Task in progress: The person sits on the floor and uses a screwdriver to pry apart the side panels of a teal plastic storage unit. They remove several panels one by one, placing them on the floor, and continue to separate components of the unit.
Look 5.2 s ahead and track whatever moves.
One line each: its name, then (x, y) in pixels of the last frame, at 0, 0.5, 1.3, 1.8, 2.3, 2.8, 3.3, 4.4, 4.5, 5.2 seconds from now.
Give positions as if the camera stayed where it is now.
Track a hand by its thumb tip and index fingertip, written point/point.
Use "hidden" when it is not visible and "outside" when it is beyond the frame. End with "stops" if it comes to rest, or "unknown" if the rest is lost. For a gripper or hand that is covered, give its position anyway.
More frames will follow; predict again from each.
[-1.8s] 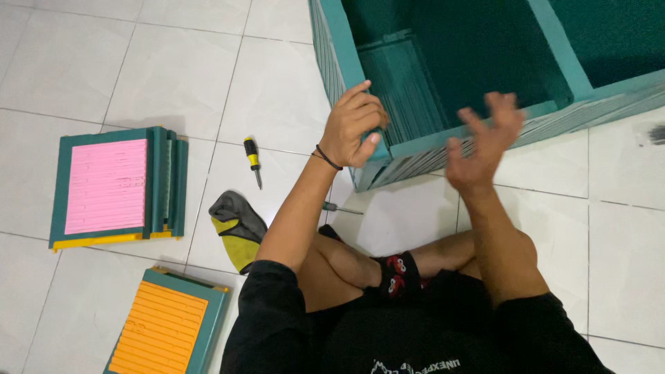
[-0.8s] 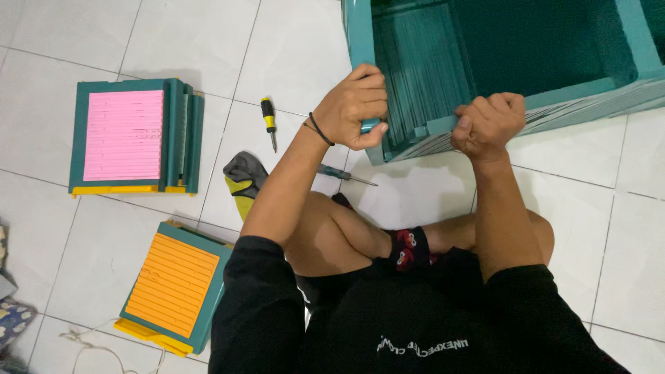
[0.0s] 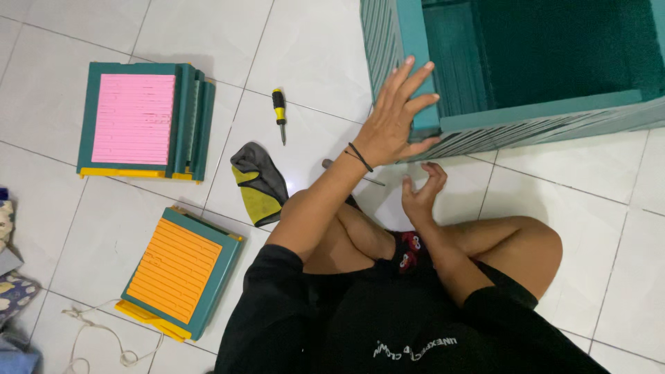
teal plastic storage unit: (519, 68) (541, 43) (560, 32) (626, 11) (604, 73) (642, 151) outside outside outside outside
left hand: (437, 139)/(435, 95) (421, 152)/(381, 110) (393, 18)/outside outside (442, 29)/(407, 6) (492, 130)/(476, 78) (531, 248)/(555, 215) outside outside (520, 198)/(543, 182)
right hand: (406, 179)/(425, 165) (515, 133)/(558, 118) (588, 154)/(648, 143) (554, 145)/(659, 130) (648, 206)/outside outside outside outside outside outside

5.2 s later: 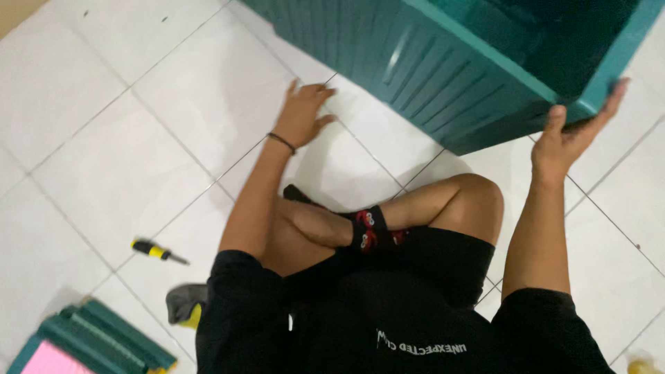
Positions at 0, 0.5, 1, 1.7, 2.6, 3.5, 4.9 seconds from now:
teal plastic storage unit: (468, 52) (410, 75) (410, 75) (404, 24) (396, 39) (397, 39) (382, 36)
gray-green handled screwdriver: hidden hidden (269, 172) (539, 194) (516, 171) (542, 181) (475, 159)
teal ribbed side panel: (468, 93) (411, 149) (411, 149) (487, 97) (476, 87) (478, 87) (465, 72)
left hand: (334, 119)/(334, 92) (250, 220)/(246, 208) (298, 162)/(293, 151) (543, 132)/(573, 102) (537, 122)/(557, 100) (539, 120)/(561, 98) (531, 100)/(551, 77)
right hand: (549, 114)/(614, 94) (430, 153)/(466, 145) (365, 178)/(368, 160) (510, 204)/(533, 188) (483, 175)/(510, 165) (522, 187)/(534, 166) (458, 161)/(473, 151)

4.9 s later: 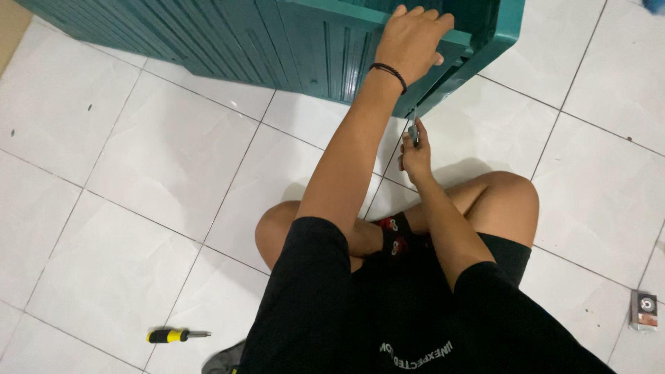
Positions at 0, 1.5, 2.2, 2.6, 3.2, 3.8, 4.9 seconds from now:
teal plastic storage unit: (291, 47) (277, 39) (276, 14) (273, 9) (294, 26) (305, 17) (342, 33)
gray-green handled screwdriver: (414, 130) (412, 133) (439, 152) (432, 154) (421, 144) (401, 152) (405, 159)
teal ribbed side panel: (359, 57) (342, 59) (363, 54) (362, 66) (335, 80) (337, 85) (314, 116)
left hand: (439, 56)/(445, 29) (437, 72)/(422, 37) (459, 71)/(453, 25) (457, 88)/(462, 55) (452, 119)/(420, 95) (455, 105)/(441, 85) (398, 145)/(365, 99)
right hand: (406, 135)/(417, 120) (414, 135)/(411, 121) (430, 151)/(437, 147) (425, 152)/(432, 148) (418, 147)/(425, 139) (407, 124)/(398, 131) (401, 132)/(403, 137)

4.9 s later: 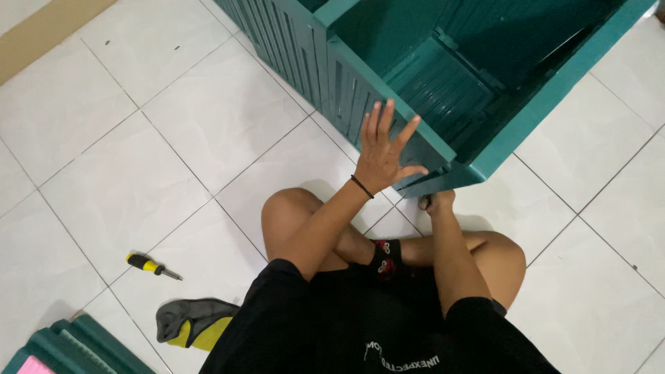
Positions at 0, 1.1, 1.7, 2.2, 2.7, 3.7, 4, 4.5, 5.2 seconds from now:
teal plastic storage unit: (416, 68) (394, 57) (395, 60) (401, 65) (398, 53) (398, 57) (400, 57) (397, 60) (399, 63)
gray-green handled screwdriver: (425, 202) (395, 197) (395, 197) (395, 197) (395, 197) (395, 197) (395, 197) (395, 197) (420, 201)
teal ribbed side panel: (372, 119) (377, 128) (376, 137) (370, 129) (385, 131) (376, 114) (374, 116) (375, 117) (385, 112)
left hand: (431, 174)/(420, 122) (355, 0)/outside (363, 7)/outside (353, 9)/outside (359, 35)/outside (446, 160)/(444, 131) (447, 160)/(442, 132) (450, 158)/(442, 131) (441, 153)/(449, 123)
right hand: (431, 173)/(431, 179) (478, 147)/(483, 139) (342, 65)/(362, 56) (343, 74)/(364, 63) (342, 95)/(355, 52) (476, 142)/(478, 147) (479, 139)/(485, 135) (479, 139)/(486, 142) (424, 191)/(452, 191)

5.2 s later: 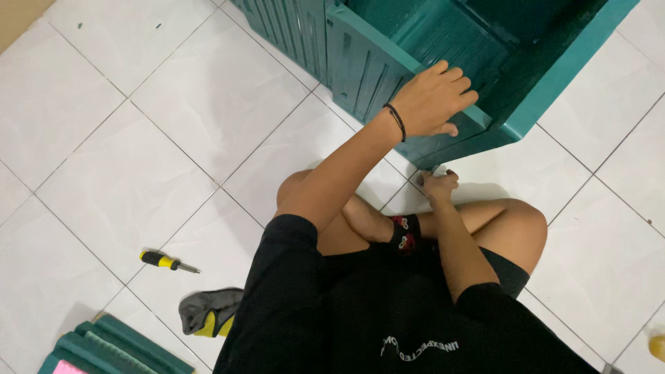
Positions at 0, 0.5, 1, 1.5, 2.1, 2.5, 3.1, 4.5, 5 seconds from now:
gray-green handled screwdriver: (426, 177) (452, 197) (439, 189) (445, 183) (448, 167) (444, 161) (506, 147) (513, 122) (521, 117)
teal ribbed side panel: (393, 91) (398, 86) (402, 89) (402, 87) (396, 80) (393, 75) (441, 67) (445, 57) (444, 58)
left hand: (453, 132)/(463, 101) (468, 136)/(469, 102) (478, 136)/(477, 102) (472, 131)/(472, 103) (458, 111)/(464, 90) (462, 108)/(466, 84) (514, 88)/(522, 69) (517, 75)/(522, 52) (517, 74)/(522, 52)
right hand: (431, 167)/(459, 164) (449, 206)/(449, 202) (438, 198)/(440, 195) (447, 193)/(441, 186) (453, 176)/(446, 160) (448, 167)/(443, 155) (509, 148)/(509, 138) (508, 125)/(515, 113) (511, 121)/(525, 103)

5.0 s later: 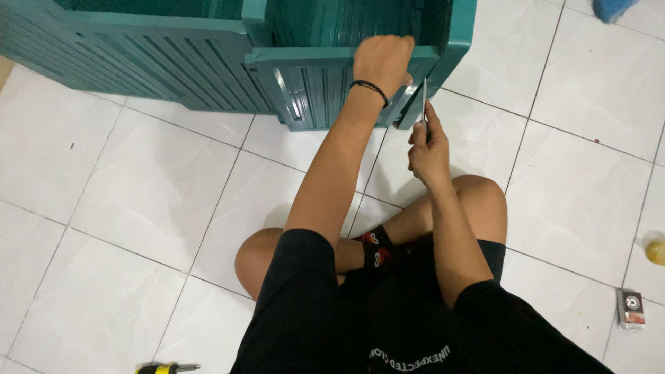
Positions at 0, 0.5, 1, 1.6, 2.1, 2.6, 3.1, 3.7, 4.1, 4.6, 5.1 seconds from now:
gray-green handled screwdriver: (424, 119) (447, 120) (419, 114) (447, 119) (439, 112) (435, 102) (460, 98) (439, 99) (457, 98) (404, 106) (404, 106)
teal ribbed side panel: (335, 88) (337, 87) (337, 93) (332, 93) (339, 82) (335, 88) (324, 87) (318, 93) (312, 88) (308, 96) (313, 97)
left hand: (407, 79)/(401, 59) (409, 80)/(403, 59) (408, 75)/(401, 58) (405, 81)/(401, 59) (419, 79)/(417, 44) (415, 76)/(414, 43) (401, 76)/(401, 46) (393, 78)/(393, 43) (387, 82)/(386, 51) (393, 87)/(386, 45) (397, 75)/(389, 52)
right hand: (419, 125)/(426, 102) (445, 124)/(440, 104) (414, 116)/(424, 92) (443, 122)/(437, 100) (436, 113)/(442, 88) (429, 103)/(439, 76) (450, 96)/(440, 70) (430, 96)/(428, 68) (444, 97)/(429, 74) (403, 107)/(409, 77) (402, 106)/(407, 74)

